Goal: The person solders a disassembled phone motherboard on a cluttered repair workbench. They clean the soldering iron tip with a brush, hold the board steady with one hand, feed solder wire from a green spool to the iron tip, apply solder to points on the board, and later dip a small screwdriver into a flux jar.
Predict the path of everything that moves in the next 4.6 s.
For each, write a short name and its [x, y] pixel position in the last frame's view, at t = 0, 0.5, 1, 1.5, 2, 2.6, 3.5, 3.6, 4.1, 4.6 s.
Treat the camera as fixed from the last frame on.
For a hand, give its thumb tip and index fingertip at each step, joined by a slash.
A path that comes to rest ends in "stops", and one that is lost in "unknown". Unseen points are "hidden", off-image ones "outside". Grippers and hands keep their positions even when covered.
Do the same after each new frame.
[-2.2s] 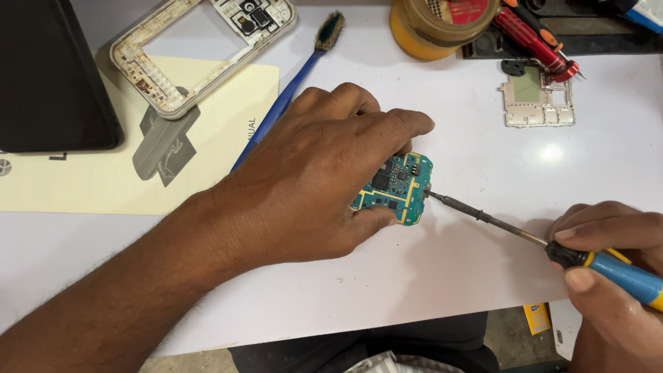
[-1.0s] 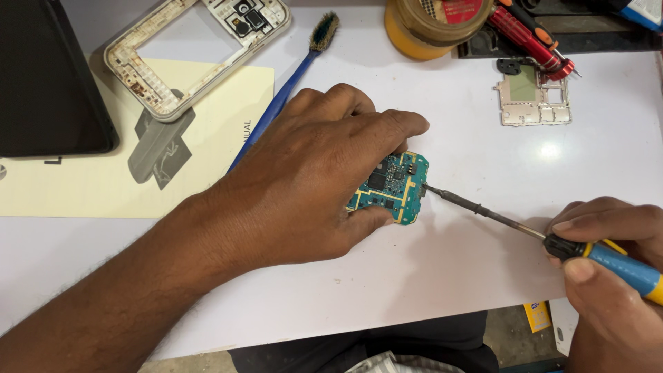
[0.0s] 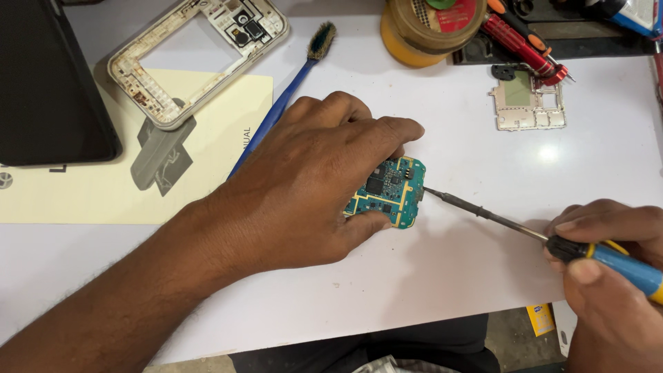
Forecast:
blue and yellow soldering iron: [590, 253] [588, 251] [563, 241] [527, 247] [523, 234] [539, 220] [534, 214] [531, 215] [553, 229] [574, 248]
green solder wire spool: [440, 3] [440, 3] [440, 3] [440, 3] [440, 3] [440, 3] outside outside [389, 114] [396, 197]
left hand: [379, 225]/[416, 133] [375, 216]/[406, 133] [378, 168]/[388, 124] [398, 118]/[403, 93] [370, 125]/[383, 90] [286, 26]/outside [429, 27]/outside [425, 23]/outside [377, 148]/[385, 95] [368, 215]/[387, 184]
right hand: [577, 256]/[579, 230] [575, 255]/[575, 238] [551, 238]/[549, 223] [511, 247]/[508, 232] [509, 234]/[505, 219] [526, 217]/[522, 203] [523, 217]/[519, 198] [521, 217]/[517, 199] [534, 225]/[540, 208] [568, 245]/[558, 233]

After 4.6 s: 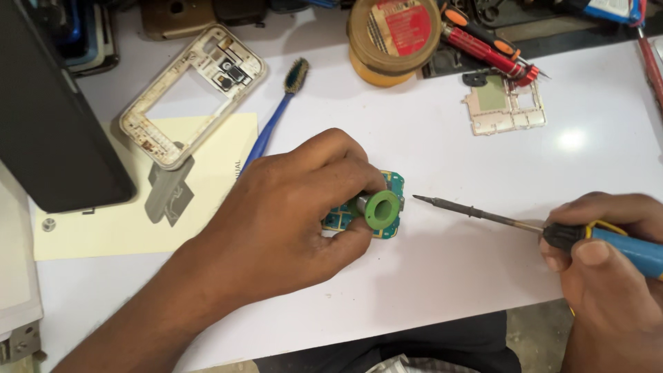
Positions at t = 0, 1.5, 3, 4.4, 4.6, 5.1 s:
blue and yellow soldering iron: [593, 239] [587, 206] [600, 167] [617, 192] [629, 200] [609, 184]
green solder wire spool: [379, 209] [331, 124] [306, 112] stops
yellow flux jar: [391, 50] [391, 50] [577, 213] [597, 236] [591, 236] [594, 225]
flux jar lid with red label: [396, 29] [396, 29] [569, 212] [615, 233] [600, 220] [606, 229]
left hand: [365, 225]/[380, 194] [330, 143]/[324, 107] [553, 290]/[528, 138] [610, 266]/[562, 167] [598, 237]/[540, 170] [595, 288]/[571, 172]
right hand: [584, 237]/[575, 224] [592, 211]/[589, 203] [563, 254]/[609, 157] [560, 280]/[626, 187] [542, 284]/[638, 197] [573, 270]/[625, 187]

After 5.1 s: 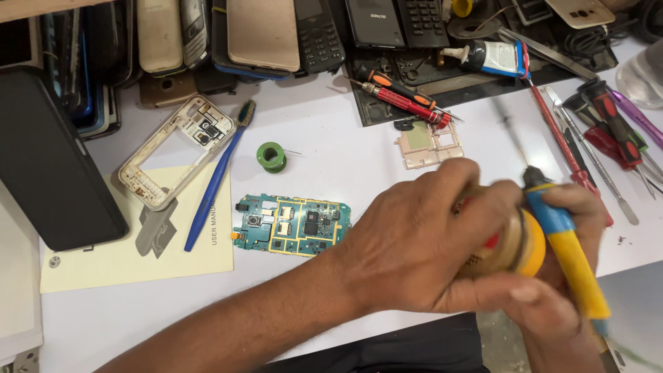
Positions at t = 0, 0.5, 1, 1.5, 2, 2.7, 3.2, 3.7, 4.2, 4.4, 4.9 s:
blue and yellow soldering iron: [544, 203] [569, 204] [567, 202] [563, 204] [560, 205] [556, 206] [553, 208] [555, 217] [562, 214] [563, 212] [574, 206]
yellow flux jar: [518, 238] [489, 220] [487, 216] [365, 154] [326, 77] [337, 100] [334, 104] stops
flux jar lid with red label: [489, 236] [370, 108] [333, 102] [333, 102] hidden hidden hidden hidden hidden hidden hidden
orange and black screwdriver: [402, 90] [402, 90] [402, 90] [402, 90] [402, 90] [402, 90] [402, 90] [417, 119] [329, 42] [278, 90] [258, 81]
left hand: [523, 293]/[499, 194] [409, 115]/[369, 75] [492, 270]/[441, 147] [370, 192]/[353, 96] [340, 115]/[315, 16] [338, 137]/[325, 42] [375, 115]/[370, 60] [398, 101]/[406, 94] [314, 63]/[315, 33] [278, 106]/[278, 89] [260, 94]/[252, 80]
right hand: [522, 282]/[562, 205] [499, 264]/[580, 198] [500, 261]/[575, 196] [513, 250]/[571, 191] [517, 248]/[564, 195] [517, 252]/[560, 196] [516, 255]/[557, 198] [516, 263]/[557, 204] [522, 258]/[567, 202] [522, 254]/[569, 194] [537, 241]/[577, 193]

